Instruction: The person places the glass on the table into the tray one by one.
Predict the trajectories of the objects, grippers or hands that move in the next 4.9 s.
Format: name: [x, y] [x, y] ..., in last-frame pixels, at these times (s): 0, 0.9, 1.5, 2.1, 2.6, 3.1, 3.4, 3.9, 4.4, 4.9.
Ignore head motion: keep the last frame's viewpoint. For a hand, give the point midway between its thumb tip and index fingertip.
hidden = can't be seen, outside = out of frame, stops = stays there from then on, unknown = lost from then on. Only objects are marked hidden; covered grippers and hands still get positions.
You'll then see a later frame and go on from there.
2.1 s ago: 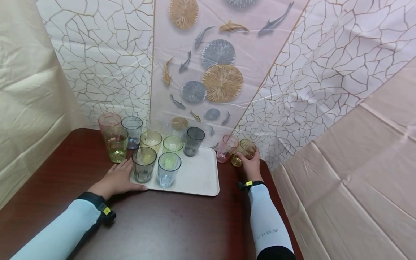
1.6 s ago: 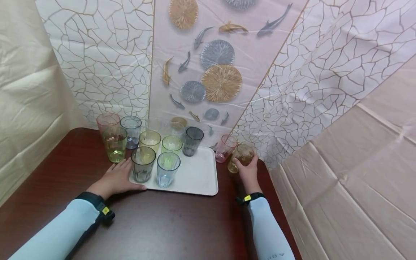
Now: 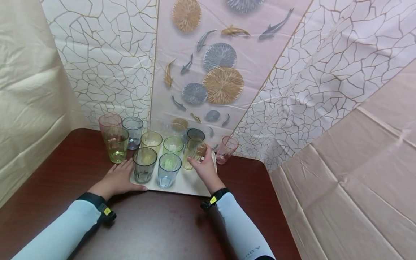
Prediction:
pink glass: [226, 149] [226, 149] [226, 149] [227, 149] [226, 149] [225, 148] [224, 152] [218, 162] [206, 170] [194, 171]
right hand: [200, 150] [197, 153] [211, 158] [234, 148] [232, 144] [232, 143] [230, 147] [224, 158] [213, 165] [200, 165]

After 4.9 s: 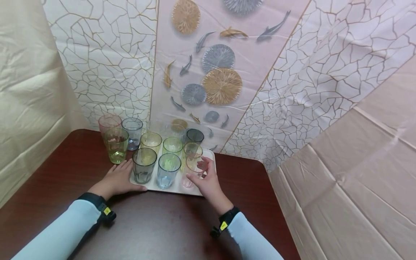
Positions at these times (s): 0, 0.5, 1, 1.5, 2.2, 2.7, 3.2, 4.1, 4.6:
green glass: [117, 146] [117, 146] [117, 146] [117, 146] [117, 146] [117, 146] [116, 147] [114, 169] [145, 183]
right hand: [199, 165] [196, 167] [195, 169] [198, 171] [207, 190] [207, 195] [208, 194] [206, 191] [196, 189]

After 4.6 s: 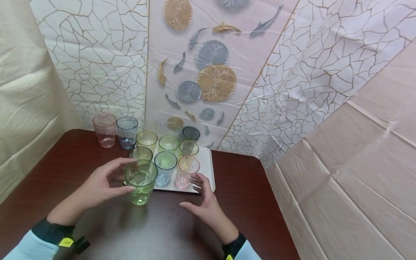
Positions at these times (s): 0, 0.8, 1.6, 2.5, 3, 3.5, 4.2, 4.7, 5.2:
green glass: [140, 182] [167, 191] [186, 194] [209, 180] [211, 158] [208, 145] stops
left hand: [142, 174] [169, 186] [136, 178] [115, 172] [114, 172] unknown
right hand: [192, 186] [176, 187] [193, 189] [216, 174] [218, 154] [213, 140] [213, 138] [213, 139] [217, 139]

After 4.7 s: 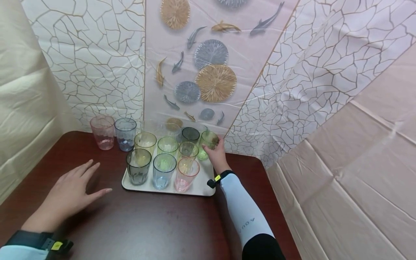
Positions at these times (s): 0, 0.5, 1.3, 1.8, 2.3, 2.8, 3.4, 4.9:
pink glass: [103, 132] [103, 132] [103, 132] [103, 132] [103, 132] [103, 132] [104, 132] [111, 183]
right hand: [213, 139] [217, 140] [214, 170] [209, 190] [210, 194] [208, 195] [209, 196] [205, 194]

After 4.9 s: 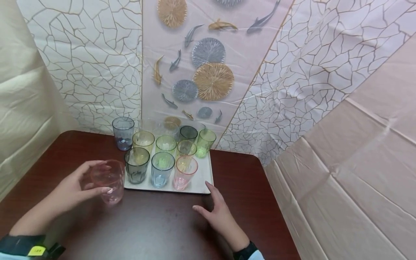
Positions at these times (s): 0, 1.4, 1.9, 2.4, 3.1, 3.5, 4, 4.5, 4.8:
pink glass: [109, 181] [163, 195] [173, 193] [195, 191] [211, 176] [211, 164] [207, 154] [205, 157] [205, 157]
left hand: [114, 176] [168, 189] [149, 186] [113, 178] [105, 179] stops
right hand: [203, 192] [171, 191] [180, 190] [202, 186] [218, 171] [218, 158] [215, 149] [213, 152] [213, 153]

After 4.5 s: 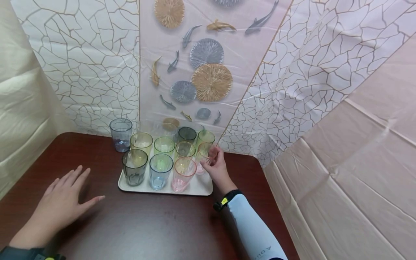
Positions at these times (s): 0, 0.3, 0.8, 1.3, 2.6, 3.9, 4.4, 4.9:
blue-gray glass: [121, 135] [121, 135] [121, 135] [121, 135] [121, 135] [121, 135] [107, 142] [93, 168]
left hand: [103, 182] [103, 182] [102, 182] [100, 182] [98, 174] [124, 126] [109, 133] [96, 161]
right hand: [212, 153] [211, 154] [211, 153] [215, 162] [214, 197] stops

